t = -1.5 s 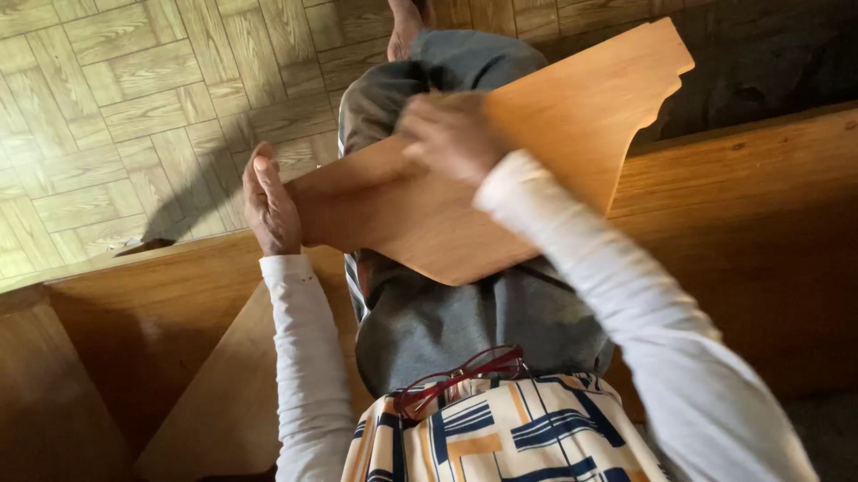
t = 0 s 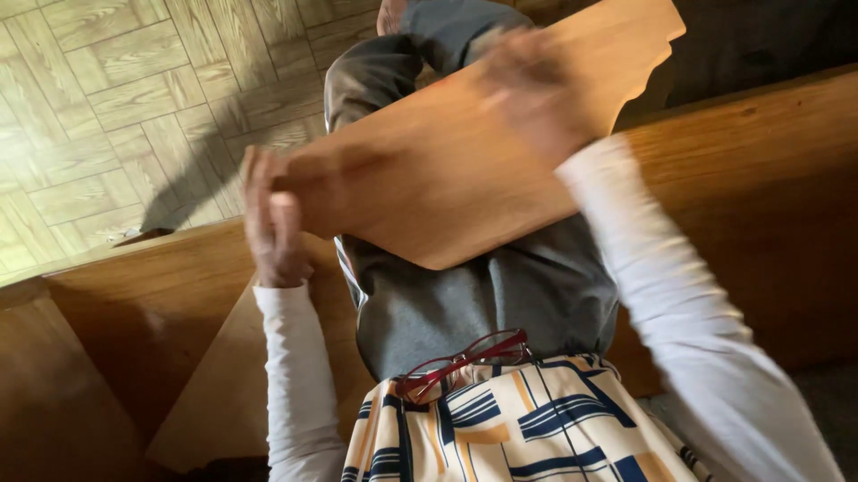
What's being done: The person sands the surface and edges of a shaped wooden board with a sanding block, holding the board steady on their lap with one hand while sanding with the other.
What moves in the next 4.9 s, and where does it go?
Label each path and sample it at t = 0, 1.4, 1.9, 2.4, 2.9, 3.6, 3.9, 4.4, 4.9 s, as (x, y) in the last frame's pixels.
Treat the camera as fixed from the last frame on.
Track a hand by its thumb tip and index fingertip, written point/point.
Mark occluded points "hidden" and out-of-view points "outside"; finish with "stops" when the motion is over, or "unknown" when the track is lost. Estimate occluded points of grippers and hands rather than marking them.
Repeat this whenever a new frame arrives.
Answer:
shaped wooden board: (463, 161) (474, 161) (478, 161) (480, 157) (479, 156) (472, 154) stops
sanding block: (516, 70) (529, 129) (631, 29) outside (639, 2) outside (573, 61) (594, 17) (388, 153)
left hand: (282, 198)/(271, 157) (464, 150)/(446, 106) (454, 139)/(428, 96) (459, 141)/(426, 96) (458, 138)/(428, 93) (461, 140)/(422, 93) (461, 142)/(423, 95) (453, 146)/(414, 99) (357, 169)/(320, 137)
right hand: (550, 47)/(539, 41) (510, 160)/(518, 108) (599, 53)/(625, 8) (607, 10)/outside (614, 12)/outside (597, 14)/outside (546, 90)/(571, 40) (568, 41)/outside (373, 194)/(359, 135)

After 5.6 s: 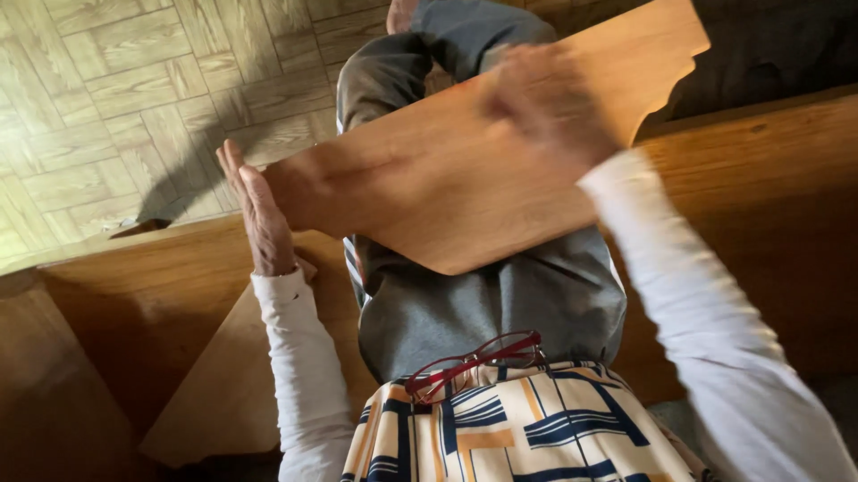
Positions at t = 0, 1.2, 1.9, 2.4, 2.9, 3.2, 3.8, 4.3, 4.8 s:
sanding block: (520, 86) (360, 175) (331, 195) (286, 186) (341, 190) (314, 197) (306, 230) (312, 241) (372, 244)
left hand: (247, 172)/(226, 139) (180, 224)/(228, 162) (178, 224)/(231, 162) (177, 216)/(227, 155) (186, 204)/(237, 151) (190, 205)/(237, 154) (177, 209)/(231, 153) (184, 207)/(240, 155) (200, 189)/(246, 139)
right hand: (471, 121)/(471, 66) (358, 228)/(329, 168) (338, 251)/(302, 192) (286, 240)/(255, 179) (342, 243)/(311, 182) (316, 253)/(286, 192) (310, 282)/(279, 220) (314, 290)/(278, 231) (367, 293)/(335, 231)

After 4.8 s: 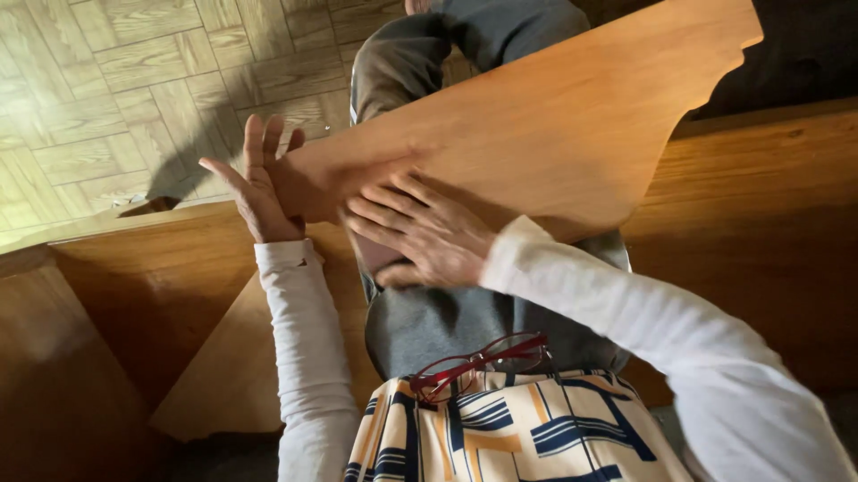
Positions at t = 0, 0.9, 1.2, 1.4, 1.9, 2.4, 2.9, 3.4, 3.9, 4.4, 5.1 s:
sanding block: (382, 234) (516, 83) (414, 150) (631, 46) (377, 173) (685, 36) (396, 151) (658, 40) (580, 99) (528, 152) (534, 156)
left hand: (206, 169)/(255, 118) (223, 138)/(254, 119) (223, 141)/(255, 117) (221, 137)/(252, 112) (233, 140)/(264, 118) (236, 130)/(265, 110) (231, 141)/(264, 119) (244, 133)/(279, 118) (253, 130)/(285, 119) (280, 135)/(281, 126) (247, 134)/(277, 125)
right hand: (375, 285)/(345, 219) (500, 122)/(498, 68) (402, 196)/(390, 131) (595, 87)/(612, 34) (429, 192)/(410, 126) (484, 161)/(483, 86) (359, 206)/(366, 132) (617, 66)/(626, 17) (552, 140)/(559, 79) (497, 182)/(507, 113) (497, 208)/(505, 134)

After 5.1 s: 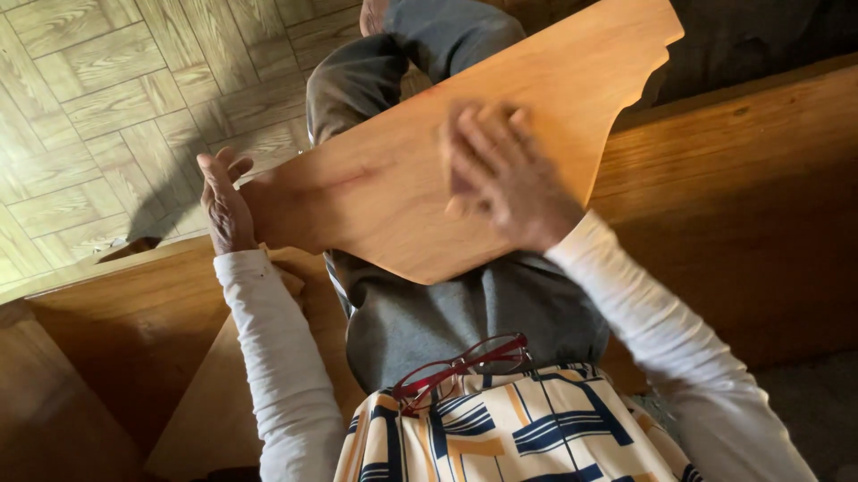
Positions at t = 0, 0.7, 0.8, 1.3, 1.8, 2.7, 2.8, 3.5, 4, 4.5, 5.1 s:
sanding block: (480, 153) (619, 34) (609, 45) (541, 106) (546, 88) (560, 55) (471, 133) (631, 19) (433, 172) (562, 53) (560, 23)
right hand: (451, 207)/(450, 135) (584, 64)/outside (569, 83)/(593, 15) (519, 136)/(518, 91) (515, 128)/(511, 82) (529, 88)/(545, 26) (465, 156)/(459, 100) (593, 43)/outside (422, 209)/(405, 168) (543, 74)/(551, 23) (521, 56)/outside

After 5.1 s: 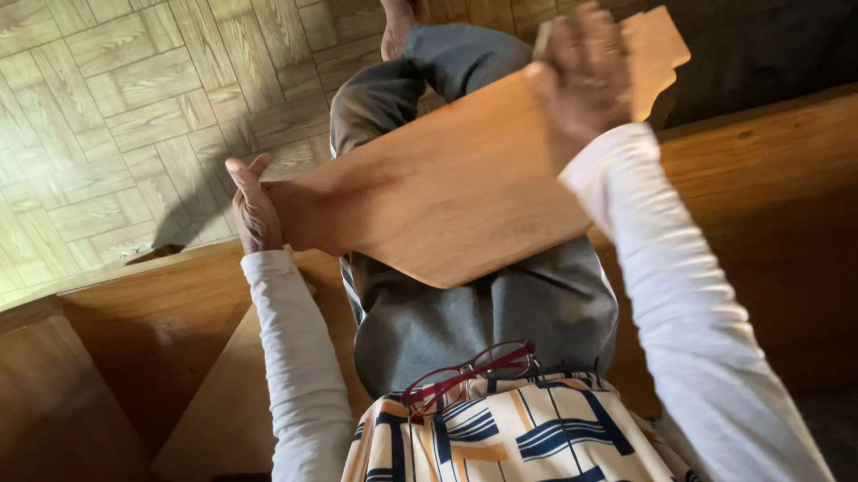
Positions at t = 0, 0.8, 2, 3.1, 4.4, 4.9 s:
sanding block: (571, 48) (602, 72) (370, 165) (501, 248) (501, 163) (588, 61)
left hand: (230, 164)/(272, 158) (254, 163)/(276, 159) (196, 190)/(252, 148) (226, 175)/(272, 155) (241, 161)/(265, 151) (217, 168)/(254, 153)
right hand: (534, 78)/(558, 24) (577, 103)/(592, 44) (363, 215)/(336, 149) (491, 309)/(465, 244) (491, 197)/(457, 164) (559, 90)/(570, 39)

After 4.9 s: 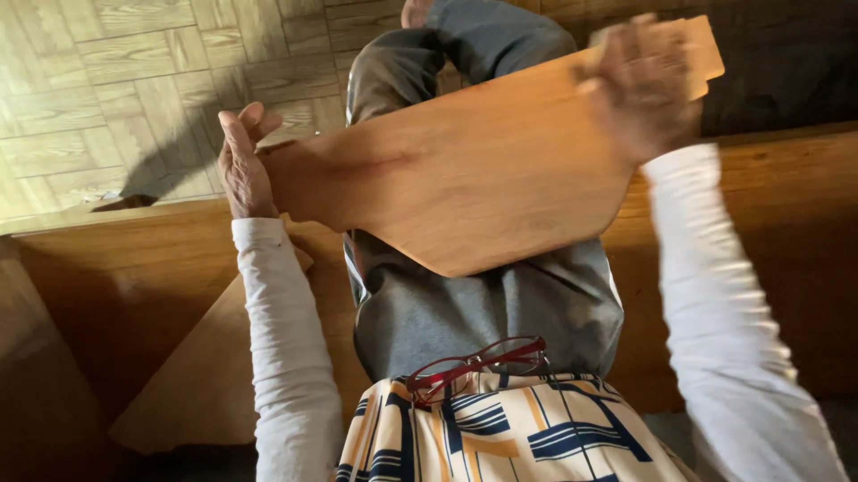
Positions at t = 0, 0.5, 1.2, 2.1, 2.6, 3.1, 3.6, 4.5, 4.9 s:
sanding block: (627, 60) (345, 164) (533, 86) (465, 119) (667, 46) (500, 155) (562, 65) (473, 203) (642, 74)
left hand: (224, 119)/(262, 109) (211, 124)/(266, 104) (293, 129)/(292, 123) (289, 126)/(285, 121) (294, 127)/(292, 121) (289, 123)/(282, 120) (290, 124)/(288, 122) (282, 120)/(282, 123) (280, 119)/(289, 124)
right hand: (592, 86)/(613, 34) (313, 216)/(310, 156) (491, 116)/(506, 71) (435, 149)/(443, 88) (628, 49)/(657, 20) (454, 181)/(478, 128) (514, 94)/(555, 34) (445, 232)/(453, 171) (591, 102)/(631, 50)

